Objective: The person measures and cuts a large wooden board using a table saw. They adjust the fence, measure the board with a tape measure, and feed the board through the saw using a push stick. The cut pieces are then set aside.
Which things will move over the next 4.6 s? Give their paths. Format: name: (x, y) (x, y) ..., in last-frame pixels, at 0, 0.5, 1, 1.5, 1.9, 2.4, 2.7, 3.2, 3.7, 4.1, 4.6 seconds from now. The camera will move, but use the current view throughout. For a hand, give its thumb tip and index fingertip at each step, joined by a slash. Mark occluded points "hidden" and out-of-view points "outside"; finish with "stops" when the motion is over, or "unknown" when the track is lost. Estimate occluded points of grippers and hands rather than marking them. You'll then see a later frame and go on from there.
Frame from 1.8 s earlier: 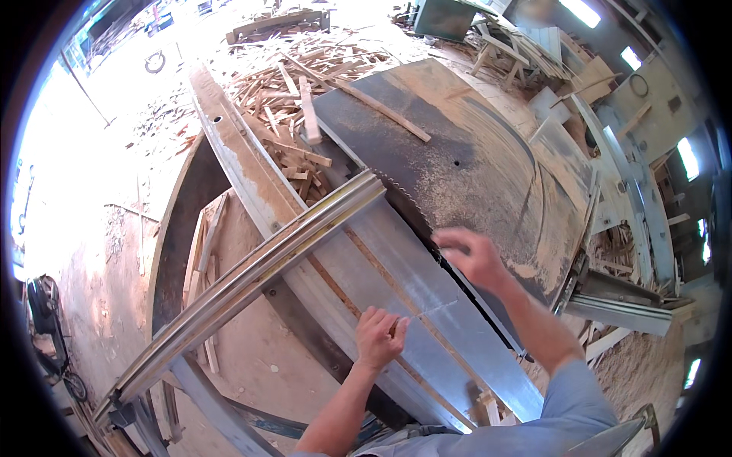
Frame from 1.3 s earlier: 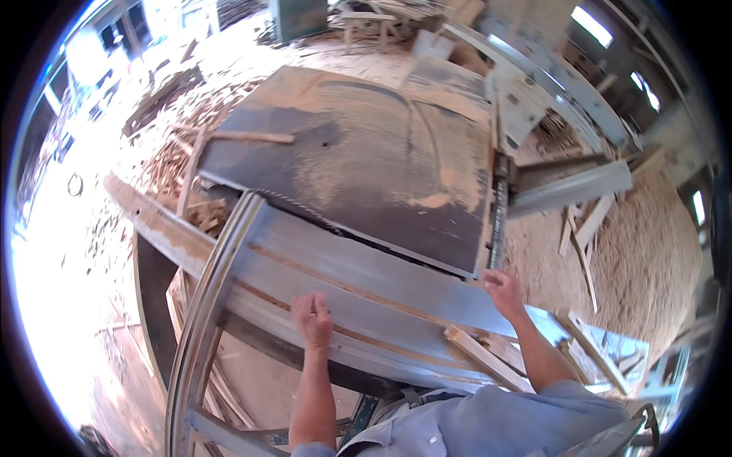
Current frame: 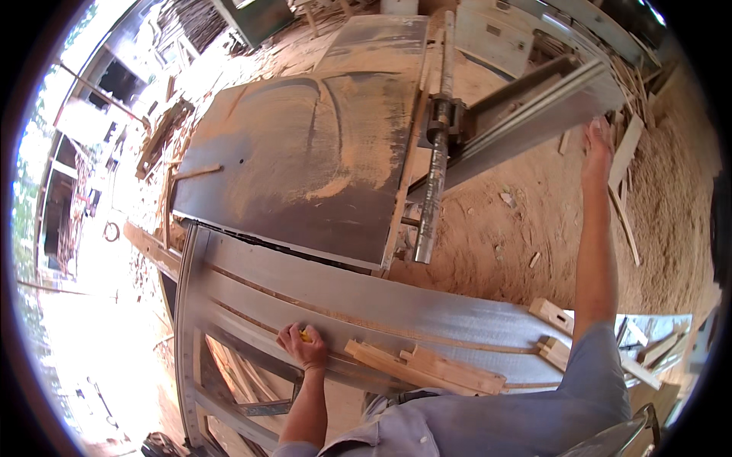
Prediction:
yellow tape measure: (304, 336) (310, 341) (316, 344) (322, 345) (325, 344) (323, 338) (320, 339) (317, 347) stops
aluminium rip fence with blue base: (520, 128) (515, 134) (517, 128) (459, 84) (384, 87) (404, 124) (404, 124) (417, 127) (419, 135) (409, 127) (429, 141)
left hand: (308, 329)/(300, 325) (315, 335)/(303, 329) (321, 338)/(308, 332) (327, 341)/(315, 334) (328, 338)/(314, 331) (332, 333)/(313, 326) (331, 340)/(312, 329) (328, 199)/(316, 171) (332, 125)/(337, 116) (343, 116)/(345, 113) (328, 126)/(331, 118)
right hand: (595, 124)/(596, 118) (579, 105)/(585, 102) (576, 89)/(580, 88) (441, 33)/(479, 18) (353, 122)/(357, 83) (439, 284)/(446, 261) (491, 265)/(496, 251) (532, 158)/(534, 156) (529, 139)/(531, 144) (540, 156)/(539, 154) (527, 138)/(529, 144)

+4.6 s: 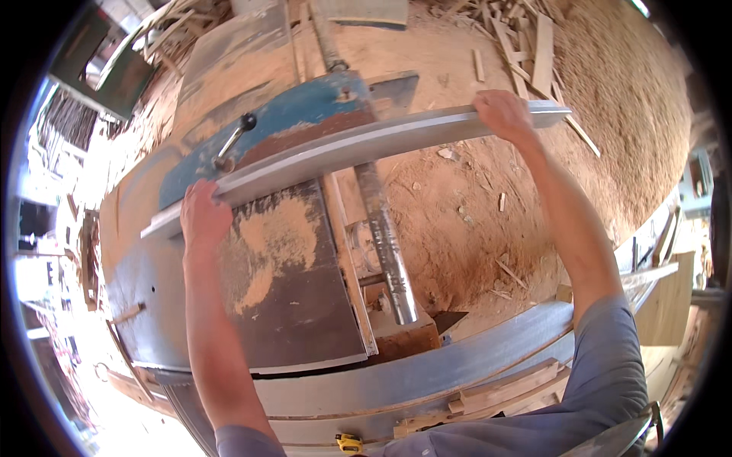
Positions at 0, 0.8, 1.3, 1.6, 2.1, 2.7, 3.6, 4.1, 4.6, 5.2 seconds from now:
aluminium rip fence with blue base: (349, 146) (333, 121) (336, 114) (304, 136) (315, 154) (333, 142) (319, 180) (326, 198) (329, 172) (325, 146)
dark metal wrench: hidden (647, 261) (647, 261) hidden hidden hidden (390, 114) (390, 102) (428, 127) (506, 121)
long wooden rail with mortise slot: (638, 293) (638, 293) (626, 300) (593, 314) stops
left hand: (217, 201)/(215, 186) (264, 150)/(260, 149) (285, 143)/(280, 138) (259, 160)/(259, 152) (277, 170)/(261, 162) (281, 167)/(265, 160) (274, 183)/(262, 177) (287, 175)/(264, 183) (292, 171)/(272, 163) (309, 159)/(288, 146)
right hand: (480, 99)/(481, 104) (539, 279)/(545, 255) (603, 282)/(600, 279) (625, 267)/(626, 269) (646, 266)/(647, 255) (665, 213)/(666, 210) (384, 140)/(388, 138) (384, 125)/(386, 122) (428, 140)/(425, 137) (515, 126)/(503, 107)

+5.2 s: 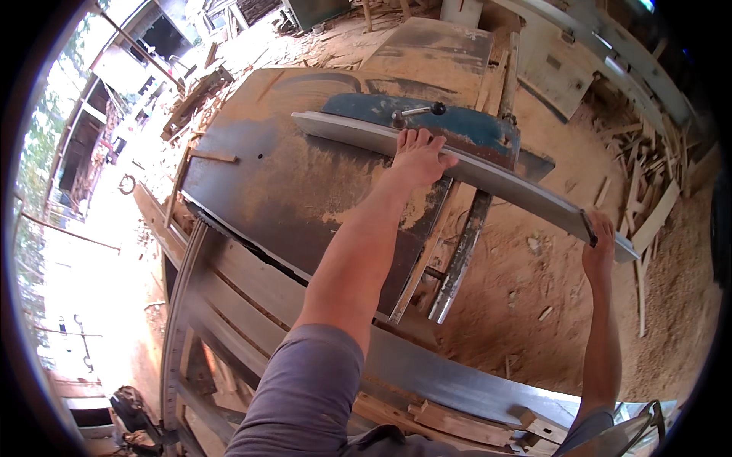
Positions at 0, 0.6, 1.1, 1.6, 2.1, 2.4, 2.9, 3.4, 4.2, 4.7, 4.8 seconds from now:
yellow tape measure: (306, 376) (306, 376) (306, 376) (306, 376) (306, 376) (306, 376) (297, 364) (303, 397) (232, 366) (223, 318) (224, 317)
aluminium rip fence with blue base: (463, 162) (462, 154) (437, 196) (452, 195) (456, 181) (455, 162) stops
dark metal wrench: (588, 226) (584, 234) (573, 274) (587, 268) (584, 239) (589, 238) (406, 357) (401, 397) stops
left hand: (450, 161)/(440, 143) (441, 149)/(442, 147) (393, 209)/(401, 193) (422, 185)/(420, 172) (432, 145)/(429, 134) (373, 369)/(370, 357) (314, 376)/(309, 363) (320, 392)/(326, 382) (235, 360)/(241, 367) (225, 307)/(229, 314) (227, 306)/(230, 314)
right hand: (592, 238)/(592, 218) (584, 250)/(584, 238) (581, 290)/(580, 274) (586, 277)/(587, 265) (590, 253)/(592, 236) (589, 255)/(595, 236) (432, 359)/(419, 339) (328, 385)/(331, 379) (356, 271)/(358, 259) (434, 317)/(433, 304) (433, 316)/(433, 305)

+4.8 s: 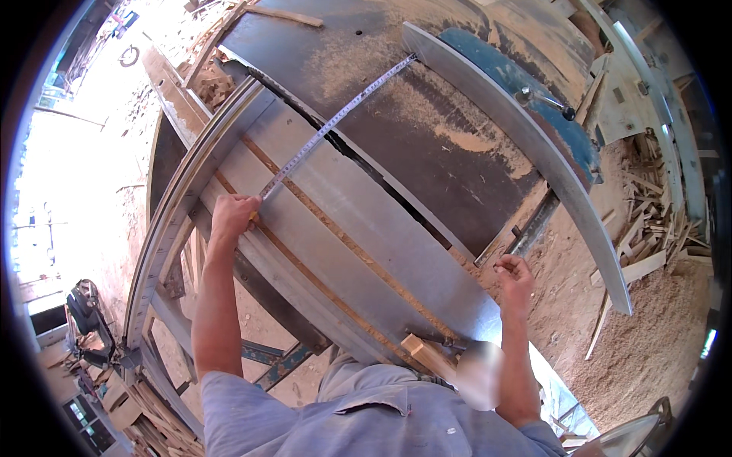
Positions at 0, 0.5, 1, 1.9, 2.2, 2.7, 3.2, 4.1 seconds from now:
yellow tape measure: (252, 214) (251, 214) (407, 104) (514, 72) (514, 68) (387, 190) (268, 226) (254, 204)
aluminium rip fence with blue base: (530, 139) (530, 139) (526, 157) (523, 162) (525, 162) (522, 149) (530, 141) (528, 136)
left hand: (259, 199)/(259, 210) (258, 201)/(256, 214) (411, 86)/(406, 94) (518, 63)/(510, 61) (514, 69)/(504, 66) (390, 186)/(381, 195) (271, 213)/(272, 228) (260, 187)/(261, 197)
right hand: (499, 269)/(502, 259) (497, 277)/(497, 268) (619, 248)/(620, 248) (618, 235)/(613, 245) (617, 233)/(613, 242) stops

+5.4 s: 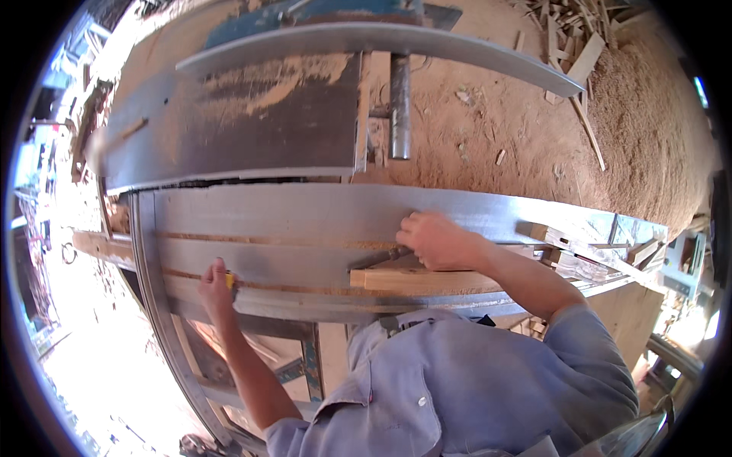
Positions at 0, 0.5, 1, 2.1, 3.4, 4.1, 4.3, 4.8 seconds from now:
yellow tape measure: (230, 282) (274, 275) (329, 264) (329, 264) (329, 264) (329, 264) (329, 264) (342, 253)
dark metal wrench: (391, 254) (467, 211) outside (448, 50) (398, 43) (458, 111) (423, 36) hidden
left hand: (218, 259)/(227, 272) (340, 231)/(324, 216) outside (280, 1)/(275, 18) (260, 12)/(263, 19) (320, 17)/(303, 8) (329, 156)/(315, 132) (359, 267)/(351, 248)
right hand: (420, 253)/(412, 245) (469, 216)/(446, 208) outside (467, 73)/(465, 69) (414, 52)/(409, 52) (465, 122)/(463, 118) (444, 55)/(440, 43) (312, 57)/(297, 46)

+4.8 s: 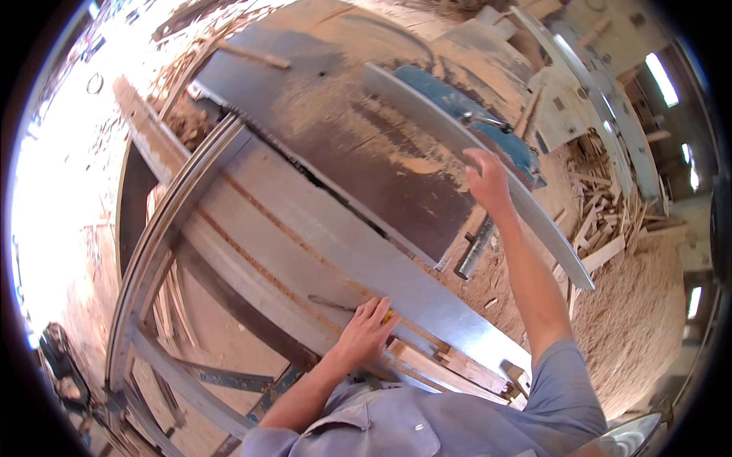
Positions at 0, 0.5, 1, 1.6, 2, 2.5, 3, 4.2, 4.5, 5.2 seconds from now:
yellow tape measure: (387, 316) (331, 251) (221, 286) (240, 242) (241, 236) (241, 236) (241, 236) (239, 236) (239, 237) (302, 298)
left hand: (391, 334)/(398, 317) (345, 258)/(325, 217) (227, 279)/(227, 281) (249, 237)/(246, 239) (249, 233)/(247, 235) (248, 233)/(246, 235) (248, 233)/(246, 234) (248, 233)/(245, 235) (248, 234)/(245, 235) (314, 290)/(311, 288)
right hand: (471, 169)/(467, 152) (346, 244)/(344, 246) (377, 115)/(378, 119) (357, 114)/(358, 122) (355, 111)/(357, 120) (356, 111)/(358, 120) (358, 112)/(358, 121) (357, 111)/(358, 120) (357, 112)/(357, 121) (398, 270)/(395, 278)

